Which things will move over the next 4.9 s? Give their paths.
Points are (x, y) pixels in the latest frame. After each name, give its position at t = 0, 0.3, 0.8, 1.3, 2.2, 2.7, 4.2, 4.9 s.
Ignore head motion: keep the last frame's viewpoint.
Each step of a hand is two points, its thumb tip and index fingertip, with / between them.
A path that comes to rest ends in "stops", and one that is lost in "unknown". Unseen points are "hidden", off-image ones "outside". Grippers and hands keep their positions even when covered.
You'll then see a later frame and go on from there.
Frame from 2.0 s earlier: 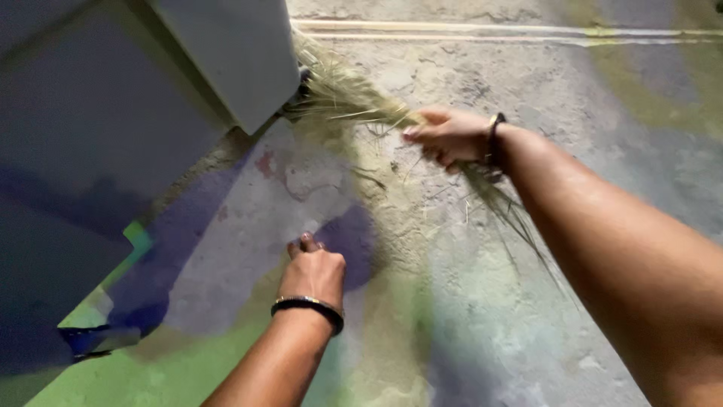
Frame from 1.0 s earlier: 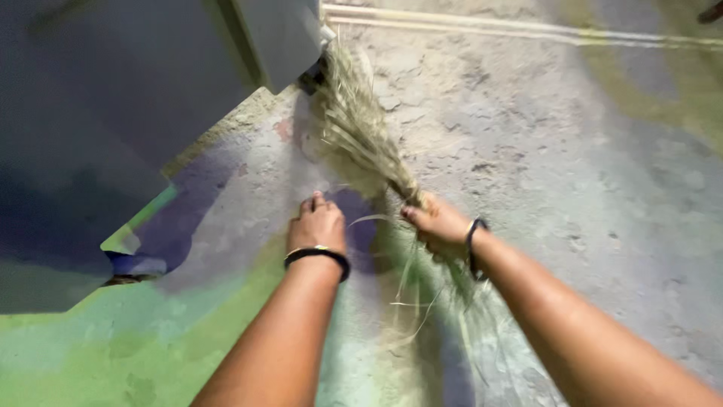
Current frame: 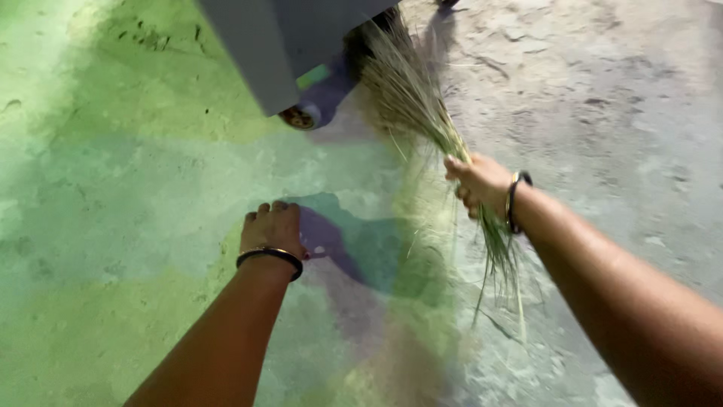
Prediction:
straw hand broom: (432, 113) (420, 72) (367, 119) (400, 193) (293, 302) (90, 339) (149, 209) (434, 252)
left hand: (308, 256)/(294, 215) (299, 253)/(288, 228) (296, 253)/(287, 225) (273, 316)/(253, 286) outside outside outside outside
right hand: (447, 161)/(445, 181) (403, 106)/(404, 117) (368, 150)/(382, 147) (423, 255)/(435, 251) outside/(294, 392) (148, 394)/(170, 359) (217, 243)/(228, 240) (537, 362)/(542, 347)

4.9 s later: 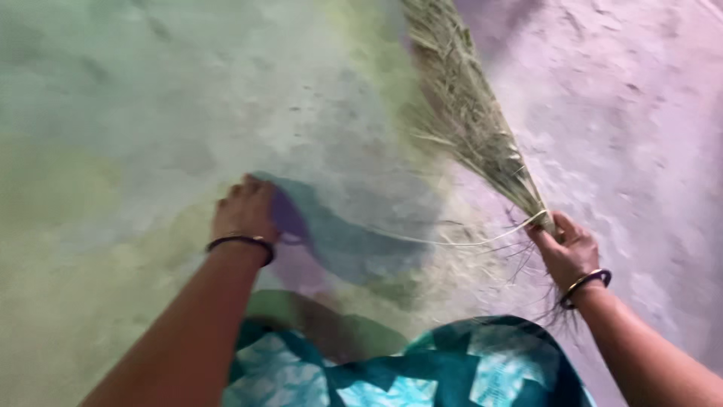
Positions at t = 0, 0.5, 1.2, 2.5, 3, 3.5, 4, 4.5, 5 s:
straw hand broom: (491, 141) (476, 80) (422, 121) (491, 69) (426, 81) (200, 172) (201, 254) outside (152, 143)
left hand: (272, 229)/(268, 187) (270, 233)/(261, 164) (271, 235)/(260, 163) (269, 220)/(260, 162) (261, 224)/(255, 176) (127, 284)/(114, 252) outside outside outside
right hand: (536, 231)/(539, 227) (469, 122)/(470, 138) (366, 218)/(426, 173) (495, 108)/(493, 128) (426, 116)/(421, 132) (248, 232)/(252, 234) (304, 254)/(324, 242) (119, 225)/(145, 193) (221, 196)/(242, 206)

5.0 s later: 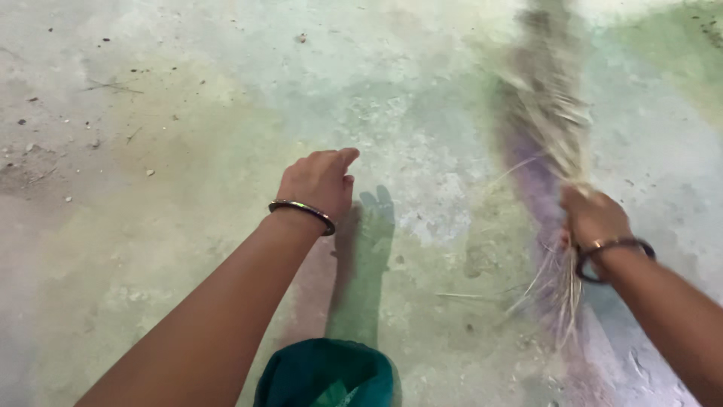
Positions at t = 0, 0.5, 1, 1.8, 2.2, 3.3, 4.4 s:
straw hand broom: (559, 124) (412, 112) (334, 105) (333, 185) (265, 56) (70, 107) (4, 92)
left hand: (346, 179)/(354, 153) (359, 140)/(363, 114) (239, 174)/(238, 145) (218, 121)/(222, 99) (235, 99)/(237, 88) outside outside
right hand: (569, 191)/(565, 210) (434, 178)/(439, 184) (416, 171)/(435, 184) (433, 113)/(436, 98) (387, 50)/(394, 44) (184, 96)/(197, 88) (97, 87)/(126, 78)

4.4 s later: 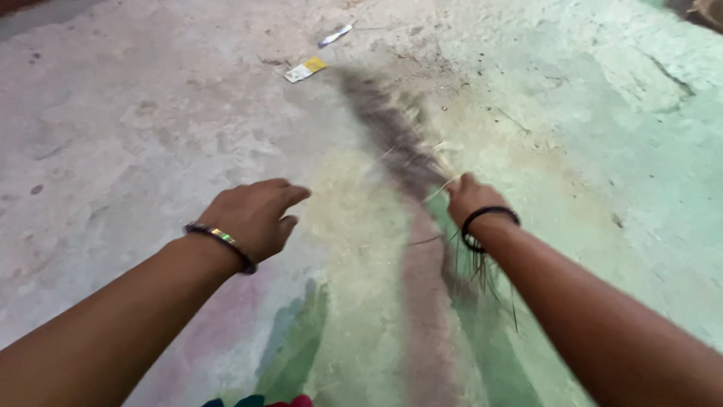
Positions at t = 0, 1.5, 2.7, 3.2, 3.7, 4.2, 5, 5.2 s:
straw hand broom: (407, 141) (594, 273) outside (662, 200) (547, 142) (441, 107) (320, 165) (345, 141)
left hand: (290, 223)/(302, 197) (497, 187)/(512, 178) (498, 201)/(500, 203) (481, 192)/(483, 196) (423, 143)/(428, 139) (377, 105)/(383, 93) (349, 78)/(348, 60) (336, 88)/(337, 72)
right hand: (447, 180)/(466, 182) (688, 375)/(703, 387) outside (645, 250)/(620, 260) (543, 201)/(531, 211) (439, 162)/(441, 178) (392, 172)/(399, 166) (393, 145)/(403, 136)

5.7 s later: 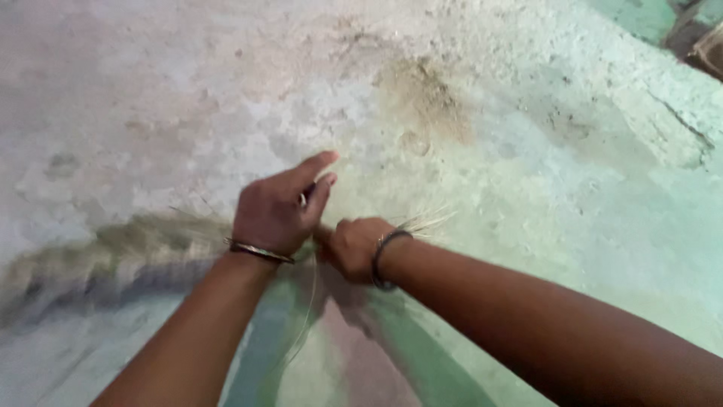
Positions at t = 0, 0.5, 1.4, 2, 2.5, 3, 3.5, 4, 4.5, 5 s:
straw hand broom: (192, 249) (374, 204) (571, 162) (544, 138) (577, 153) (705, 188) outside outside (685, 88) outside
left hand: (330, 179)/(331, 152) (354, 194)/(358, 170) (388, 238)/(369, 202) (385, 231)/(375, 206) (377, 214)/(382, 207) (416, 185)/(407, 158) (548, 150)/(538, 129) (579, 128)/(574, 113) (578, 117)/(573, 104) (571, 131)/(564, 118)
right hand: (328, 249)/(332, 236) (473, 230)/(479, 215) (627, 218)/(636, 252) (574, 197)/(557, 224) (603, 206)/(607, 236) (698, 228)/(699, 242) (700, 190)/(681, 198) (714, 182)/(699, 189) (696, 140)/(689, 143) outside

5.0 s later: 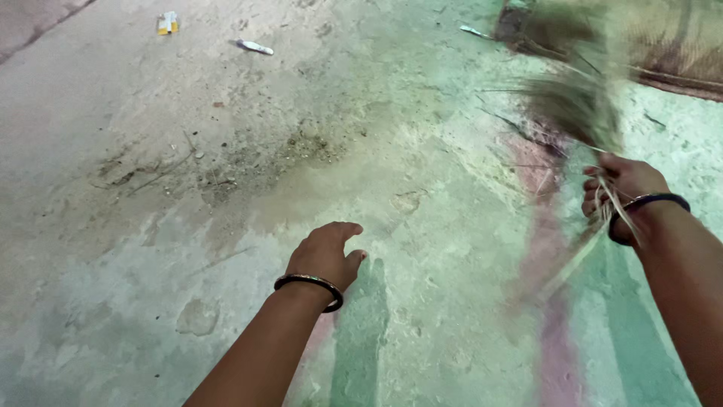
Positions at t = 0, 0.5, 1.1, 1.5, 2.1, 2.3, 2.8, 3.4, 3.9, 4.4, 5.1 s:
straw hand broom: (587, 113) (543, 119) (468, 180) (380, 320) (280, 312) (316, 136) (284, 163) (164, 167) (117, 199) outside outside
left hand: (361, 256)/(355, 232) (353, 243)/(349, 220) (311, 268)/(310, 244) (270, 251)/(275, 231) (253, 236)/(257, 217) (247, 234)/(252, 211) (114, 284)/(130, 232) outside outside outside outside
right hand: (610, 160)/(597, 176) (557, 162)/(552, 184) (478, 232)/(485, 250) (480, 301)/(478, 278) (361, 292)/(356, 272) (370, 181)/(389, 176) (344, 192)/(366, 187) (226, 185)/(254, 181) (175, 214)/(213, 209) (43, 388)/(64, 359) outside

